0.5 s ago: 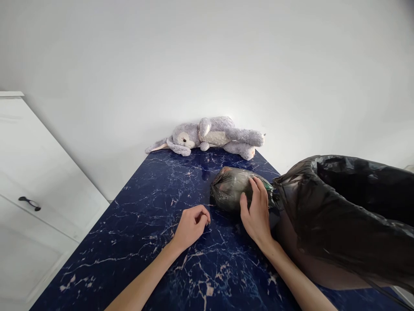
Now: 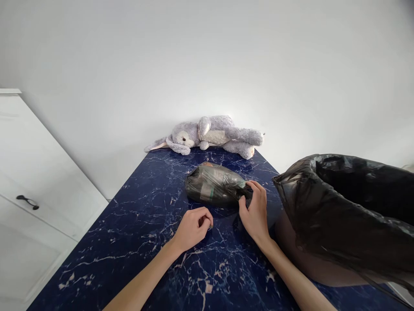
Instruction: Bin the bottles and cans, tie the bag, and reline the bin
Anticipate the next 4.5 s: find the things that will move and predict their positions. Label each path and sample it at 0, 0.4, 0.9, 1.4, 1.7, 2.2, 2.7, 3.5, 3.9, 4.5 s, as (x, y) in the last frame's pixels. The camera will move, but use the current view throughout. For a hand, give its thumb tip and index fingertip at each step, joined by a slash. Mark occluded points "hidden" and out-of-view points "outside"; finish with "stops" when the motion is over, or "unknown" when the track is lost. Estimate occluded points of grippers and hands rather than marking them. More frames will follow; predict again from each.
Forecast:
thin black plastic bag: (217, 187) (200, 187) (200, 185) (200, 187) (200, 189) (203, 190) (207, 190) (210, 188) (210, 187) (208, 190)
left hand: (207, 219)/(211, 229) (204, 215)/(209, 223) (201, 208)/(205, 204) (200, 210)/(204, 204) (198, 209)/(203, 203) (200, 209)/(207, 205) (206, 215)/(213, 213) (190, 199)/(194, 197) (184, 194)/(175, 193) (198, 199)/(191, 212)
right hand: (243, 195)/(245, 183) (224, 203)/(218, 199) (225, 207)/(222, 197) (223, 209)/(219, 201) (222, 208)/(221, 200) (222, 210)/(217, 195) (226, 212)/(218, 203) (229, 207)/(228, 206) (231, 208)/(232, 210) (224, 218)/(225, 221)

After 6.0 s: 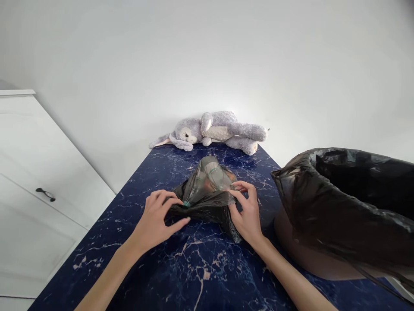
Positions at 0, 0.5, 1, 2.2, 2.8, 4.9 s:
thin black plastic bag: (206, 197) (201, 190) (197, 187) (195, 198) (196, 197) (191, 210)
clear plastic bottle with teal cap: (198, 185) hidden hidden (194, 188) (192, 188) (78, 229)
left hand: (185, 216)/(183, 205) (159, 185)/(160, 186) (171, 198)/(155, 187) (185, 211)/(183, 195) (183, 207)/(184, 203) (68, 210)/(42, 224)

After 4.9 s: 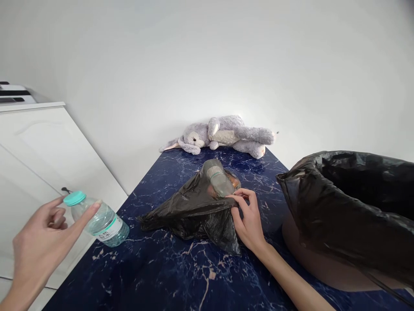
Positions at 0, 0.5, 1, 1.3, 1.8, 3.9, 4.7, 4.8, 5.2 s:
thin black plastic bag: (197, 210) (197, 208) (201, 200) (200, 197) (203, 201) (209, 196) (210, 203) (207, 206) (204, 206)
clear plastic bottle with teal cap: (217, 179) (217, 179) (217, 179) (217, 179) (220, 179) hidden (156, 202) (146, 206) (122, 195)
left hand: (92, 204)/(72, 216) (181, 242)/(188, 238) (186, 198)/(190, 195) (195, 194)/(197, 191) (217, 201)/(220, 195) (215, 193)/(214, 193) (136, 182)/(112, 202) (133, 180)/(105, 199) (124, 174)/(102, 186)
right hand: (235, 203)/(226, 199) (234, 205)/(226, 202) (235, 203)/(228, 200) (235, 203)/(227, 199) (235, 203)/(231, 201) (231, 209)/(228, 207) (238, 203)/(235, 203) stops

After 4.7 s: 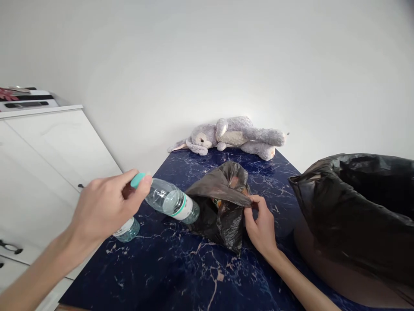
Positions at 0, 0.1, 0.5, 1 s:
clear plastic bottle with teal cap: (168, 200) (159, 202) (135, 191) (138, 197)
left hand: (150, 179)/(128, 197) (147, 178)/(122, 195) (138, 171)/(117, 182) (141, 175)/(120, 183)

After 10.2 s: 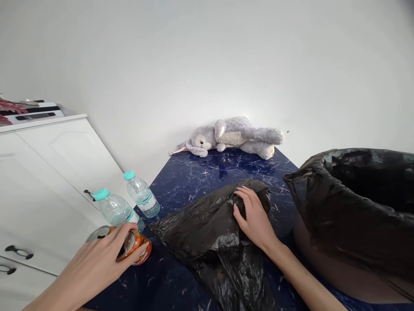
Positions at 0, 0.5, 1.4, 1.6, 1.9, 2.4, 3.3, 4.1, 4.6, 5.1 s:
thin black plastic bag: (217, 238) (221, 231) (220, 233) (220, 234) (220, 233) (218, 228) (216, 224) (214, 246) (217, 242) (217, 239)
left hand: (140, 242)/(136, 231) (140, 235)/(136, 222) (164, 259)/(168, 243) (201, 268)/(209, 242) (205, 232)/(206, 213) (211, 220)/(204, 198) (201, 221)/(199, 204) unknown
right hand: (235, 206)/(233, 193) (238, 209)/(239, 199) (238, 209)/(239, 199) (239, 204)/(239, 196) (242, 203)/(240, 196) (239, 207)/(243, 197) (238, 207)/(246, 195) (245, 242)/(256, 217) (275, 290)/(260, 267) (262, 235)/(260, 241)

